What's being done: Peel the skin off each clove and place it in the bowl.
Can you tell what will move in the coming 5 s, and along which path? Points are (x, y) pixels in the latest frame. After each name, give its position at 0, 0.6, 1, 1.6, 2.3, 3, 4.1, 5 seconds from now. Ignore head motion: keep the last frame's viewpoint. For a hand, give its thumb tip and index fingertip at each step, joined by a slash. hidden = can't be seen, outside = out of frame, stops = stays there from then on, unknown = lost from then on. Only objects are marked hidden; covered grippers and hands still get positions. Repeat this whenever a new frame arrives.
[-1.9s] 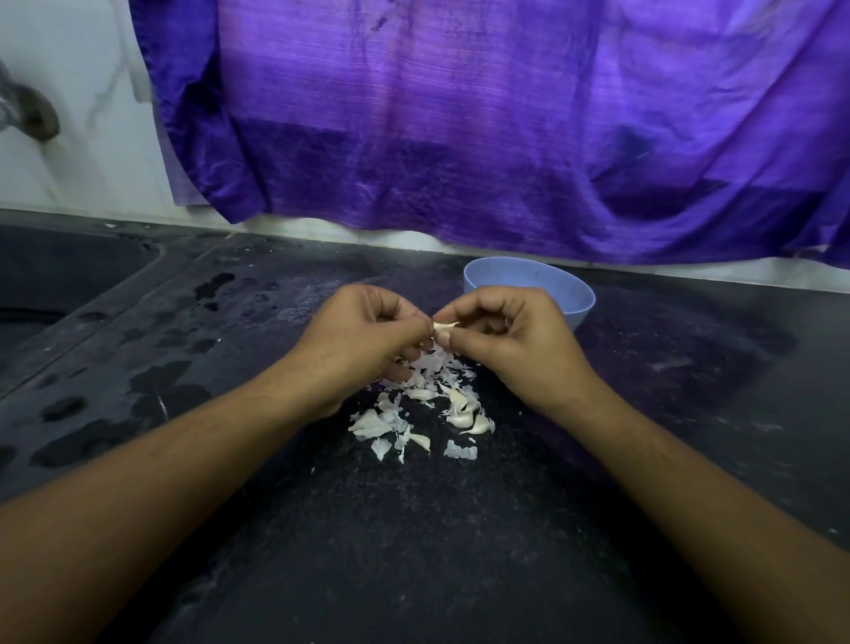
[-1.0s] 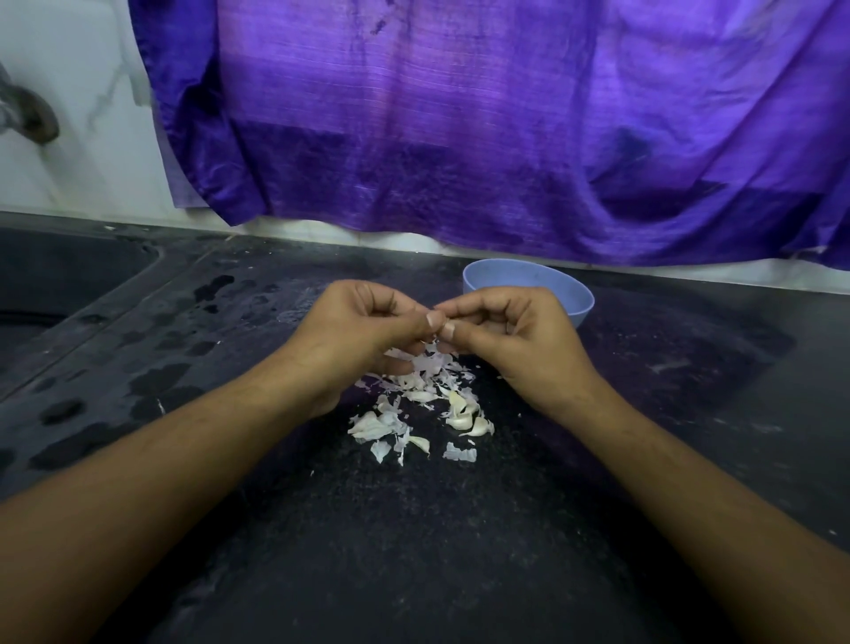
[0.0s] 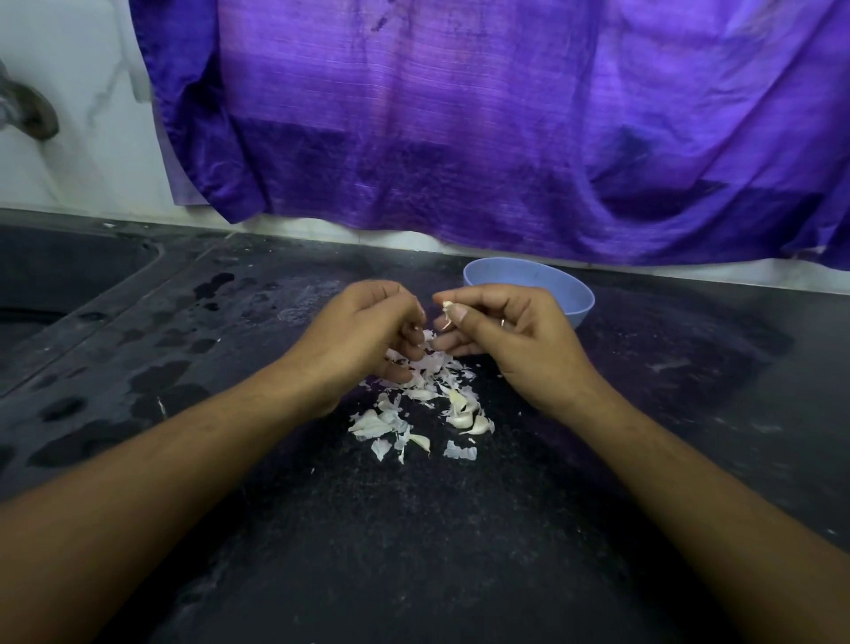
small garlic clove: (448, 308) (444, 312) (444, 318) (443, 322) (454, 307) (444, 319) (439, 320) (445, 328)
left hand: (413, 311)/(425, 326) (444, 314)/(438, 322) (436, 318)/(436, 322) (436, 322)/(432, 330) (417, 310)/(421, 326) (438, 330)/(431, 340) (441, 322)/(420, 345) (409, 301)/(408, 320)
right hand: (456, 312)/(439, 301) (452, 317)/(444, 310) (448, 325)/(444, 318) (440, 332)/(439, 319) (456, 315)/(454, 301) (446, 324)/(447, 314) (440, 325)/(435, 322) (443, 339)/(440, 325)

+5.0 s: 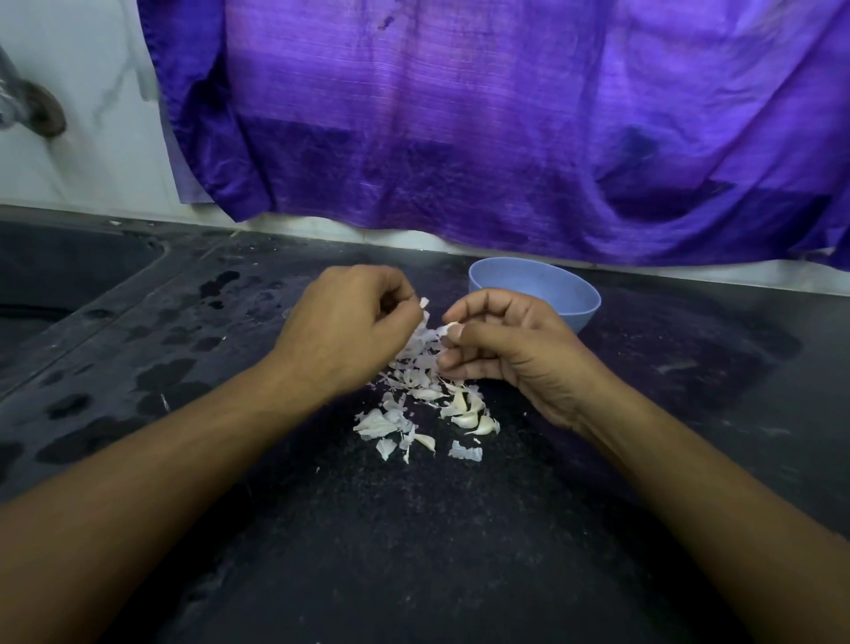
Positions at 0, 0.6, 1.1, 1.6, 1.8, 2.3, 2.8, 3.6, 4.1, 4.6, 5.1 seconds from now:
left hand: (414, 300)/(414, 319) (452, 343)/(442, 331) (422, 312)/(425, 332) (438, 321)/(407, 337) (425, 329)/(425, 328) (443, 312)/(420, 338) (441, 326)/(440, 334) (435, 331)/(430, 344) (440, 299)/(433, 330) (435, 330)/(435, 345) (429, 324)/(429, 339)
right hand: (448, 338)/(446, 324) (450, 332)/(445, 325) (450, 340)/(443, 328) (452, 336)/(451, 324) (452, 336)/(454, 322) (450, 333)/(454, 319) (448, 335)/(451, 323) (446, 335)/(445, 321) (456, 320)/(446, 312) (447, 342)/(444, 333) (444, 334)/(442, 325)

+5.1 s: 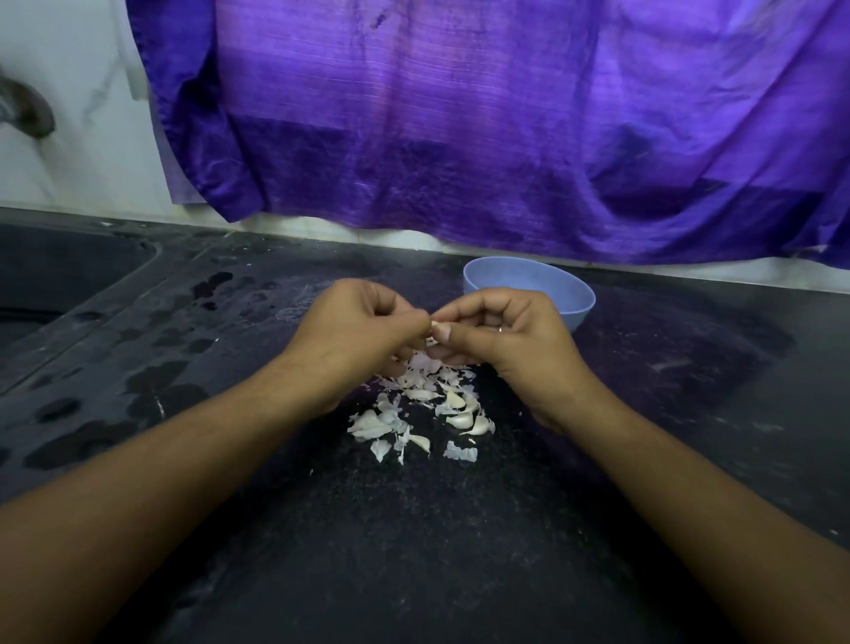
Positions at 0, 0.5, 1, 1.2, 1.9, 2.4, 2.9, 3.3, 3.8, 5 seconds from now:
small garlic clove: (434, 325) (451, 297) (451, 302) hidden hidden hidden hidden hidden hidden hidden
plump garlic clove: (460, 421) (460, 421) (460, 421) (460, 421) (460, 421) (460, 421) (474, 416) (480, 419) (459, 375) (455, 320)
garlic clove with pointed tip: (481, 425) (481, 425) (481, 425) (481, 425) (481, 425) (481, 425) (502, 419) (518, 420) (510, 420) (510, 420)
left hand: (423, 324)/(423, 339) (422, 298)/(422, 330) (430, 313)/(428, 326) (436, 322)/(428, 332) (443, 338)/(426, 342) (432, 335)/(437, 334) (443, 331)/(427, 348) (442, 331)/(437, 345) (450, 333)/(440, 350) (451, 327)/(441, 332)
right hand: (438, 334)/(437, 325) (456, 306)/(444, 300) (457, 308)/(450, 301) (461, 307)/(454, 297) (535, 277)/(529, 276) (473, 416)/(470, 401) (457, 399)/(456, 401) (486, 418)/(475, 404) (457, 380)/(450, 369) (449, 335)/(444, 325)

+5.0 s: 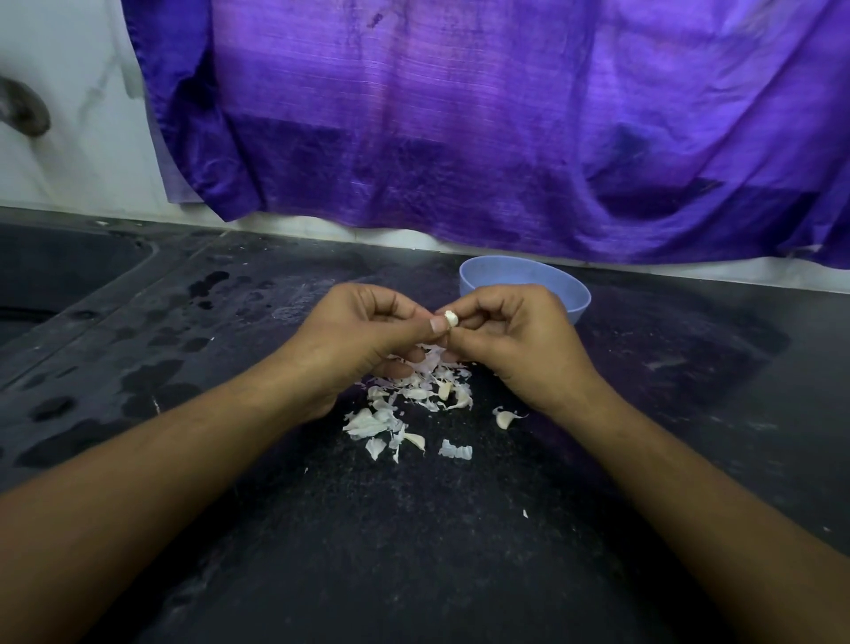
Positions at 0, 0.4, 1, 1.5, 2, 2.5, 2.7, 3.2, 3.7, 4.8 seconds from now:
plump garlic clove: (450, 319) (440, 319) (432, 329) (437, 322) (431, 329) (443, 306) (441, 313) stops
left hand: (446, 326)/(437, 330) (430, 324)/(432, 329) (421, 327)/(424, 337) (431, 314)/(426, 328) (418, 327)/(422, 338) (431, 302)/(431, 320) (434, 313)/(435, 325) (430, 321)/(433, 329) (432, 310)/(431, 316) (422, 308)/(425, 320)
right hand: (444, 334)/(439, 323) (442, 331)/(434, 320) (436, 338)/(426, 327) (439, 331)/(428, 314) (432, 337)/(427, 322) (446, 313)/(432, 300) (443, 324)/(435, 300) (443, 326)/(433, 305) (441, 315)/(437, 307) (439, 323)/(435, 312)

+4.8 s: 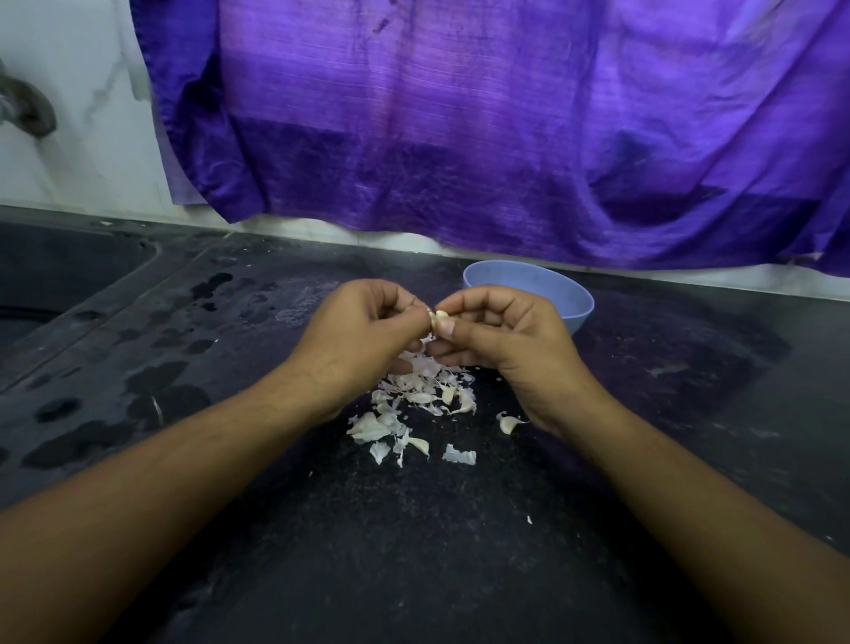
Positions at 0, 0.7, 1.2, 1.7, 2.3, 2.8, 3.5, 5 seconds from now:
plump garlic clove: (440, 317) (442, 310) (445, 315) (433, 333) (445, 313) (458, 311) (447, 319) (450, 315)
left hand: (427, 313)/(430, 325) (439, 313)/(430, 319) (440, 311)/(437, 317) (427, 331)/(425, 345) (432, 326)/(425, 340) (447, 307)/(431, 328) (434, 317)/(434, 329) (449, 323)/(439, 329)
right hand: (443, 328)/(440, 316) (449, 324)/(433, 307) (447, 325)/(441, 315) (438, 335)/(432, 332) (440, 325)/(433, 312) (450, 322)/(445, 311) (445, 333)/(454, 322) (448, 330)/(450, 313)

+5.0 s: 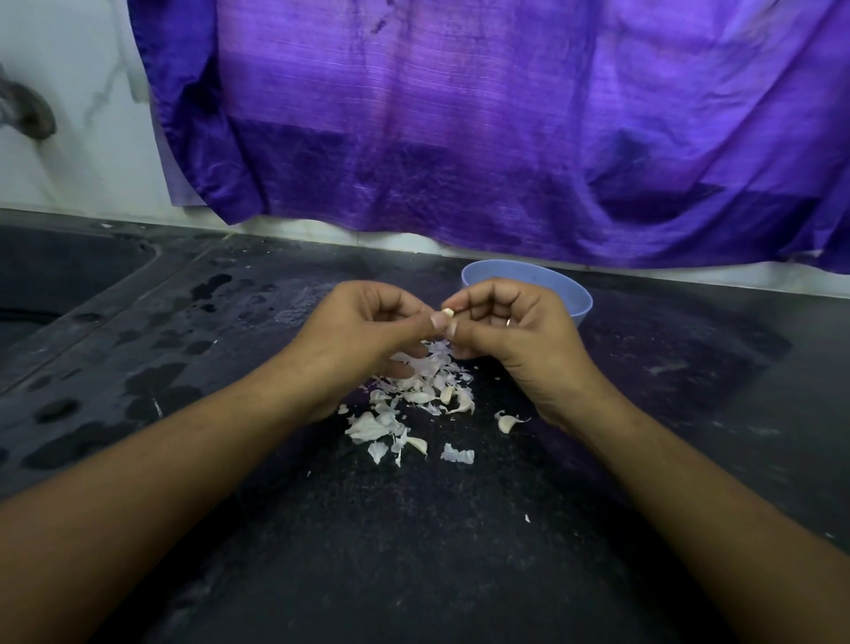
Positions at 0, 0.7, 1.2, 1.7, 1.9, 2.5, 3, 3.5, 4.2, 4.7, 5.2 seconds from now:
plump garlic clove: (448, 315) (457, 307) (440, 324) (438, 323) (441, 326) (450, 319) (447, 317) (444, 327) (446, 316) (438, 332) (445, 323)
left hand: (447, 323)/(437, 329) (427, 319)/(436, 318) (438, 324)/(433, 337) (438, 330)/(428, 347) (440, 329)/(429, 346) (427, 325)/(419, 333) (447, 325)/(444, 323) (419, 309)/(416, 327) (461, 320)/(439, 329) (429, 328)/(430, 338) (436, 318)/(436, 329)
right hand: (445, 329)/(448, 313) (454, 318)/(458, 306) (441, 333)/(447, 327) (443, 332)/(432, 320) (444, 341)/(432, 323) (447, 335)/(449, 317) (447, 329)/(450, 322) (441, 342)/(443, 328) (450, 328)/(454, 314) (446, 334)/(443, 326) (448, 331)/(449, 323)

